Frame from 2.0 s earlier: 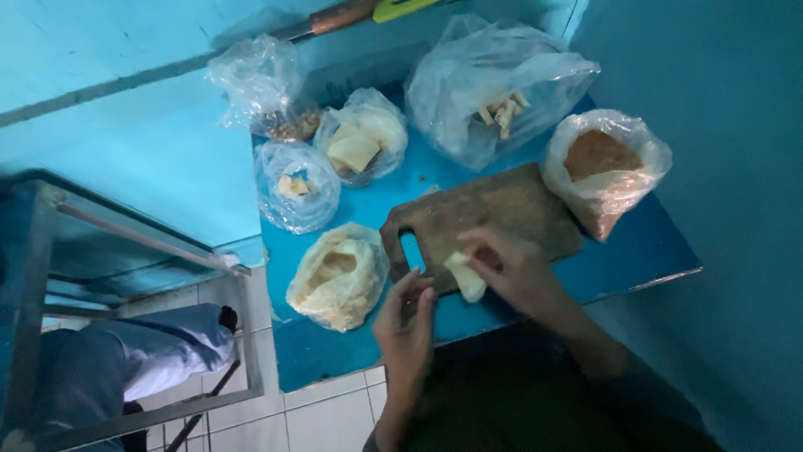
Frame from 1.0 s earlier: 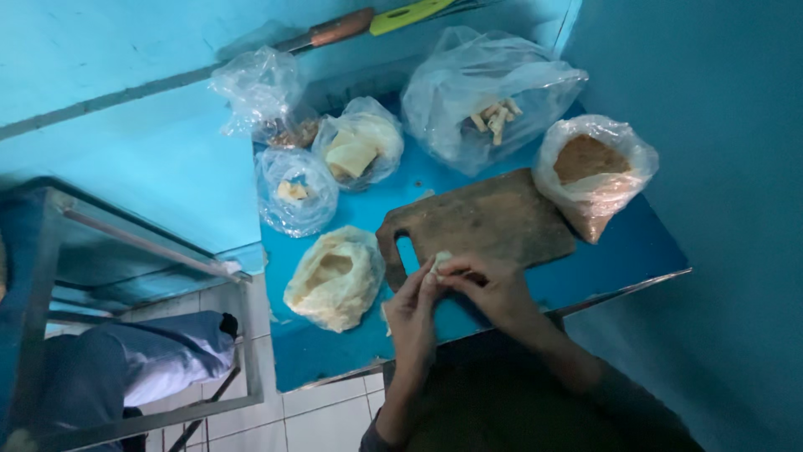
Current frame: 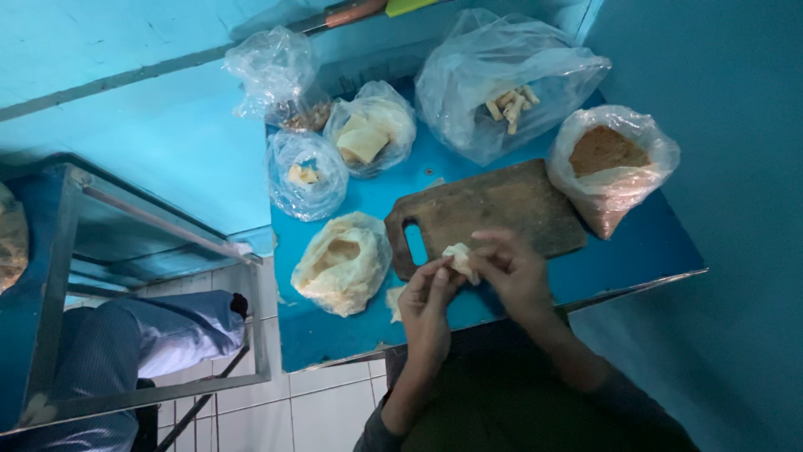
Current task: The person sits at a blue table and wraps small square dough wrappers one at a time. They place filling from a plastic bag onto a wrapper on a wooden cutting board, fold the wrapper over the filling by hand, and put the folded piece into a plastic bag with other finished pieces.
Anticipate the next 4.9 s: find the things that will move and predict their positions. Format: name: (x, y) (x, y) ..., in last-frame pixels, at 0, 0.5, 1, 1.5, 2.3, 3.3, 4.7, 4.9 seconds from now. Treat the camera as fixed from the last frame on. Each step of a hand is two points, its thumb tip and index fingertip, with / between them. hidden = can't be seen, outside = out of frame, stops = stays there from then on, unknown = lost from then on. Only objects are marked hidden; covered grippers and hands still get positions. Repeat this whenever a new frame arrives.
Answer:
small stack of dough wrappers: (460, 261) (468, 263) (456, 266) (418, 271) (407, 277) (439, 268) (461, 302) (470, 296)
square dough wrapper: hidden hidden hidden (491, 234) (453, 220) stops
left hand: (442, 273)/(450, 260) (446, 272)/(439, 256) (454, 279)/(447, 276) (402, 286)/(395, 285) (400, 289)/(396, 289) (431, 285)/(432, 273) (468, 312)/(464, 287) (473, 298)/(473, 275)
right hand: (476, 262)/(478, 235) (487, 254)/(490, 222) (476, 263)/(482, 235) (535, 218)/(531, 201) (486, 225)/(472, 203) (471, 266)/(469, 242) (478, 265)/(467, 251) (483, 251)/(472, 232)

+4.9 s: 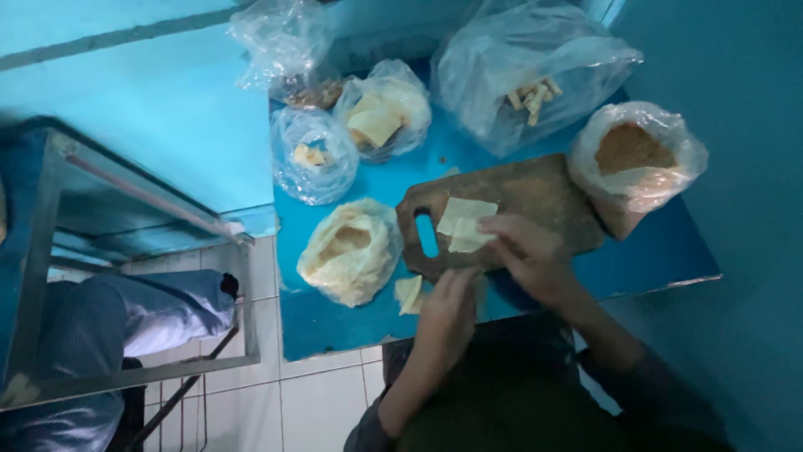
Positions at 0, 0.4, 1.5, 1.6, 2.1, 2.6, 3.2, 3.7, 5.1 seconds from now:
left hand: (475, 290)/(476, 268) (466, 280)/(471, 253) (459, 261)/(455, 228) (458, 259)/(455, 231) (466, 263)/(456, 230) (467, 264)/(456, 232) (459, 262)/(456, 246) (445, 257)/(439, 248) (430, 267)/(440, 250)
right hand: (489, 244)/(479, 224) (401, 230)/(363, 230) (484, 241)/(460, 223) (484, 239)/(460, 222) (480, 208)/(451, 184) (471, 207)/(444, 189) (483, 242)/(474, 218) stops

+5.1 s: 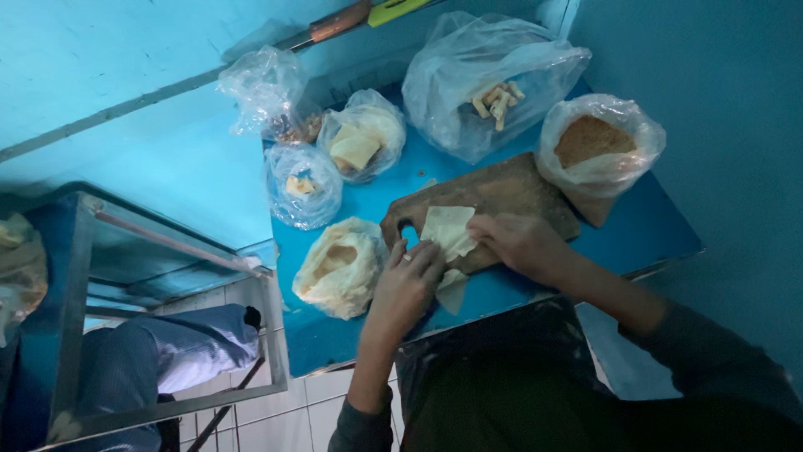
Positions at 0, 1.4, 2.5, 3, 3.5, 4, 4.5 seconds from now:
left hand: (432, 277)/(440, 259) (428, 269)/(422, 247) (432, 260)/(423, 254) (441, 259)/(428, 254) (445, 261)/(442, 259) (445, 261)/(441, 255) (453, 253)/(451, 242)
right hand: (480, 240)/(474, 225) (621, 133)/(595, 107) (586, 130)/(604, 89) (462, 245)/(461, 214) (482, 259)/(467, 241) (486, 239)/(483, 206) (479, 240)/(477, 203)

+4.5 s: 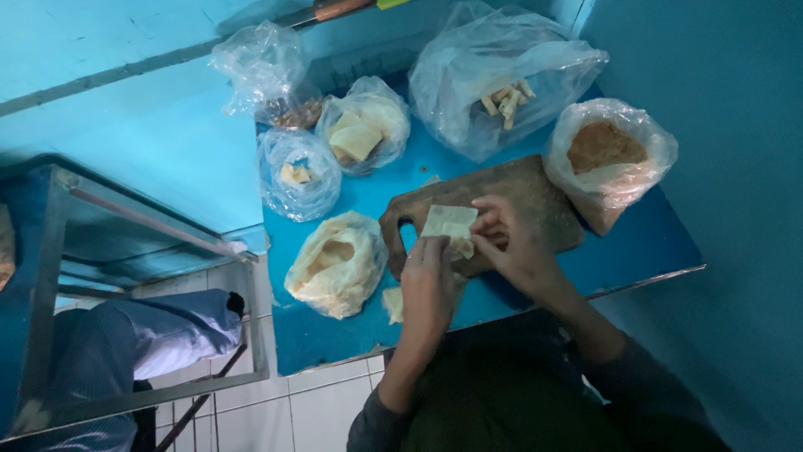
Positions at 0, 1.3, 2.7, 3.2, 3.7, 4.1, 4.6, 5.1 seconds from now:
square dough wrapper: (459, 247) (443, 228) (445, 227) (445, 228) (446, 228) (446, 222) (454, 222) (457, 217)
left hand: (448, 251)/(447, 240) (444, 242)/(439, 233) (443, 238)/(443, 230) (444, 237)/(438, 221) (446, 234)/(440, 222) (442, 227)/(438, 220) (437, 251)/(443, 237) (443, 255)/(447, 239)
right hand: (475, 239)/(476, 202) (452, 232)/(443, 212) (460, 235)/(452, 220) (456, 226)/(453, 209) (456, 223)/(456, 207) (457, 227)/(453, 212) (452, 213)/(444, 196) (455, 219)/(449, 195)

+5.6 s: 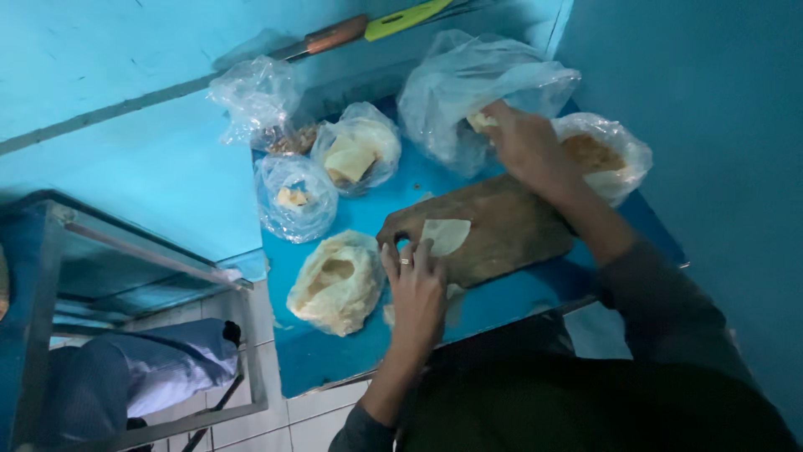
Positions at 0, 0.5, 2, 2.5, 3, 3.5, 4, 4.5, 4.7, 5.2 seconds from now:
left hand: (436, 278)/(434, 265) (452, 248)/(446, 245) (428, 254)/(422, 247) (431, 255)/(425, 241) (435, 242)/(437, 228) (437, 258)/(436, 245) (434, 248)/(427, 234) (425, 238)/(426, 214) (429, 248)/(426, 236) (430, 255)/(433, 244)
right hand: (486, 130)/(487, 113) (563, 165)/(556, 140) (458, 251)/(447, 235) (469, 223)/(462, 194) (457, 232)/(452, 198) (456, 245)/(445, 227) (443, 240)/(428, 222) (445, 236)/(439, 217) (449, 239)/(442, 223) (449, 244)/(442, 223)

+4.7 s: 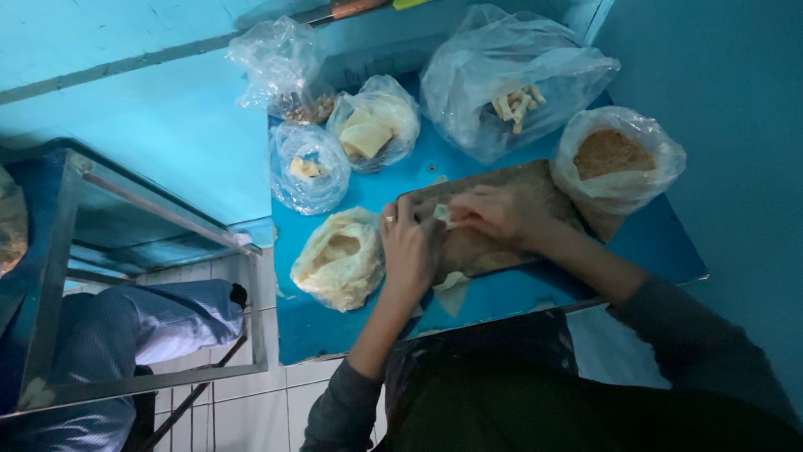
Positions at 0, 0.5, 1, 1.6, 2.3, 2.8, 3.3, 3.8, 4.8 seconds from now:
square dough wrapper: (445, 216) (453, 229) (451, 227) (451, 234) (450, 231) (454, 222) (460, 237) (465, 253) (455, 253)
left hand: (438, 233)/(437, 221) (438, 240)/(443, 229) (441, 239)/(443, 229) (446, 238)/(445, 230) (445, 235)/(444, 210) (424, 219)/(418, 200) (447, 261)/(444, 234) (452, 270)/(457, 249) (444, 276)/(450, 255)
right hand: (460, 225)/(454, 209) (459, 231)/(454, 209) (458, 236)/(458, 219) (459, 240)/(454, 218) (458, 234)/(451, 218) (453, 197)/(446, 180) (453, 256)/(437, 214) (481, 253)/(473, 211) (459, 249)/(447, 218)

